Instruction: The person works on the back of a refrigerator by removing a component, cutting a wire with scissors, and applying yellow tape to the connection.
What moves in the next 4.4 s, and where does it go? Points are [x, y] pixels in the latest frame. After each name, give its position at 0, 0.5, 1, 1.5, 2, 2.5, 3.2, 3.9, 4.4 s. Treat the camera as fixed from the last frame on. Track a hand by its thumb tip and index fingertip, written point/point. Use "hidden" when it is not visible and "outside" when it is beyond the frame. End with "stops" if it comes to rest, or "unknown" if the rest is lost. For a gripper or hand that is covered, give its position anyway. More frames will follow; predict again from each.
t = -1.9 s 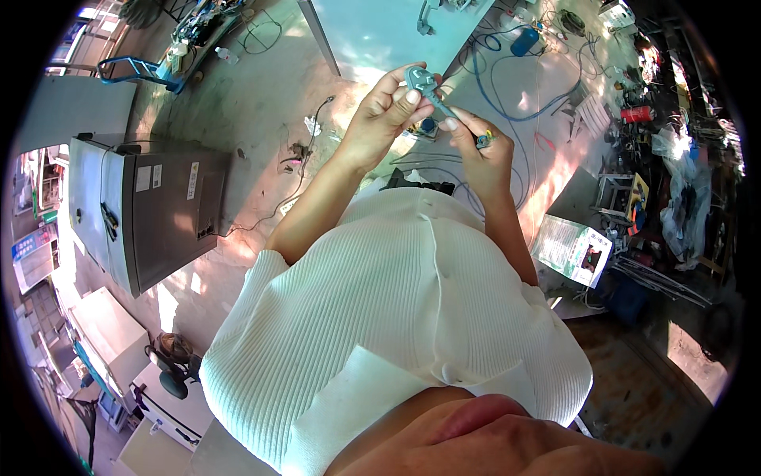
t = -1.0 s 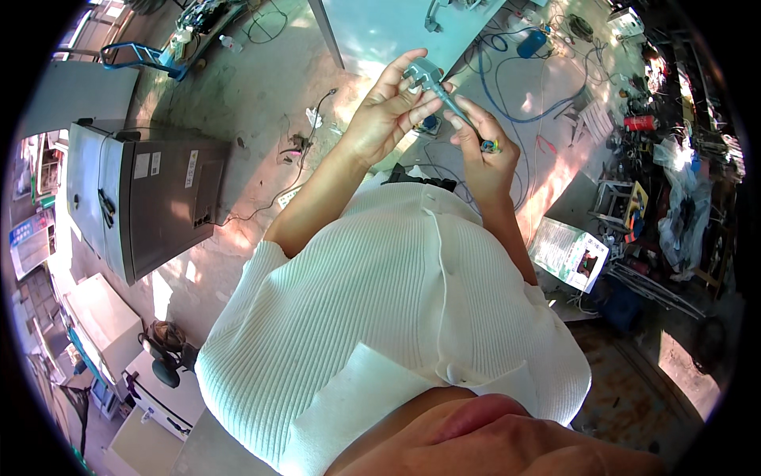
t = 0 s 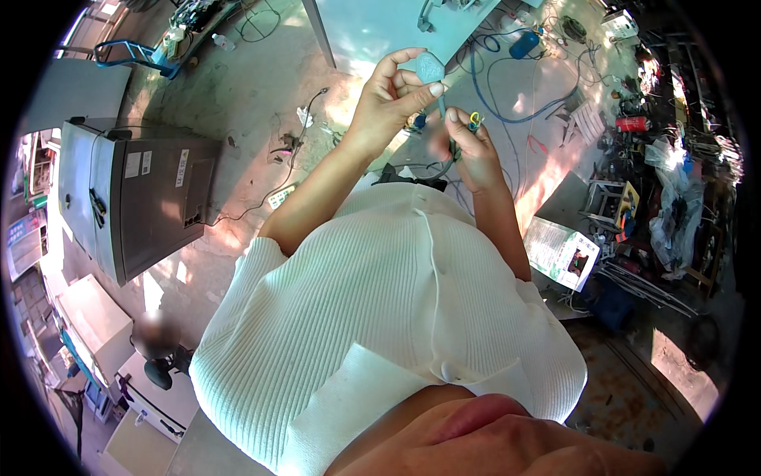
grey power cord with plug: [442, 107] [439, 100] [434, 103] [434, 105] [415, 97] [279, 139] [365, 174] [281, 183] [248, 170]
left hand: [436, 90]/[425, 55] [419, 68]/[432, 58] [402, 67]/[424, 71] [400, 71]/[422, 77] [412, 98]/[424, 104] [65, 206]/[70, 191] [317, 184]/[315, 171] [181, 224]/[193, 226] [159, 257]/[166, 254]
right hand: [455, 110]/[432, 123] [456, 107]/[434, 119] [448, 110]/[428, 125] [447, 114]/[429, 129] [421, 126]/[408, 130] [436, 151]/[437, 148] [405, 171]/[399, 166] [411, 158]/[414, 153] [451, 114]/[449, 129]

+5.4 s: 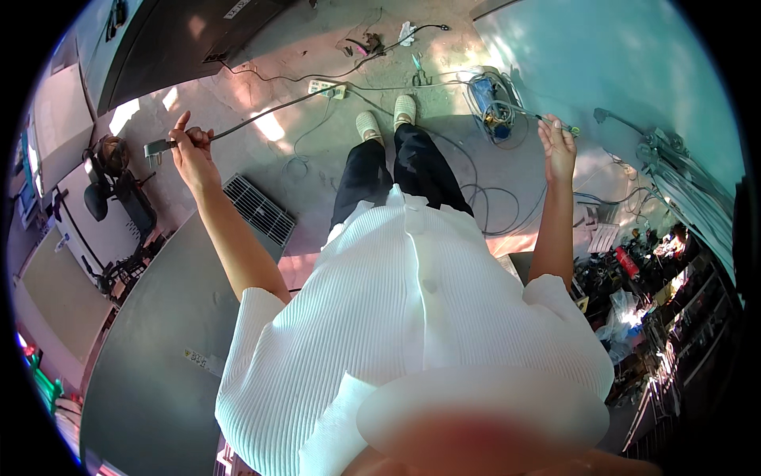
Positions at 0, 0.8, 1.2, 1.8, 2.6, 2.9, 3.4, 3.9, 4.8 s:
grey power cord with plug: [327, 90] [331, 44] [308, 5] [344, 5] [331, 37] [327, 48] [318, 54] [319, 49] [328, 40]
blue-handled scissors: [420, 73] [420, 73] [420, 73] [420, 73] [420, 73] [420, 73] [420, 73] [427, 75] [404, 62]
left hand: [172, 131]/[189, 114] [197, 88]/[209, 82] [235, 72]/[237, 63] [308, 66]/[307, 60] [374, 34]/[377, 31] [378, 52]/[381, 52] [385, 74]/[390, 74] [389, 69]/[394, 68] [396, 56]/[397, 54]
right hand: [558, 121]/[549, 117] [554, 53]/[550, 48] [476, 12]/[473, 9] [406, 58]/[409, 55] [380, 37]/[387, 34] [395, 40]/[397, 51] [420, 81]/[434, 76] [432, 81]/[437, 81] [408, 72]/[409, 74]

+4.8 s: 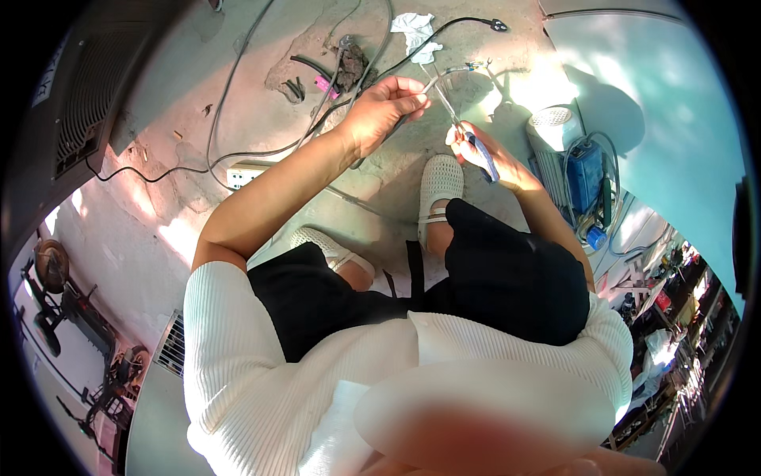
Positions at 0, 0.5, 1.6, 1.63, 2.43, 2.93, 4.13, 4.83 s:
grey power cord with plug: [228, 77] [216, 118] [224, 103] [224, 103] [225, 110] [226, 113] [219, 118] [220, 119]
blue-handled scissors: [459, 124] [444, 132] [470, 125] [471, 125] [496, 106] [484, 106] [455, 129] [451, 130]
left hand: [422, 98]/[420, 90] [400, 109]/[412, 116] [411, 107]/[417, 91] [411, 108]/[417, 93] [427, 115]/[432, 131] [421, 111]/[434, 126] [396, 102]/[407, 91] [412, 100]/[417, 96]
right hand: [458, 145]/[453, 146] [446, 135]/[444, 146] [469, 124]/[454, 133] [469, 124]/[456, 132] [453, 118]/[473, 109] [446, 112]/[468, 107] [447, 137]/[455, 137] [444, 132]/[445, 138]

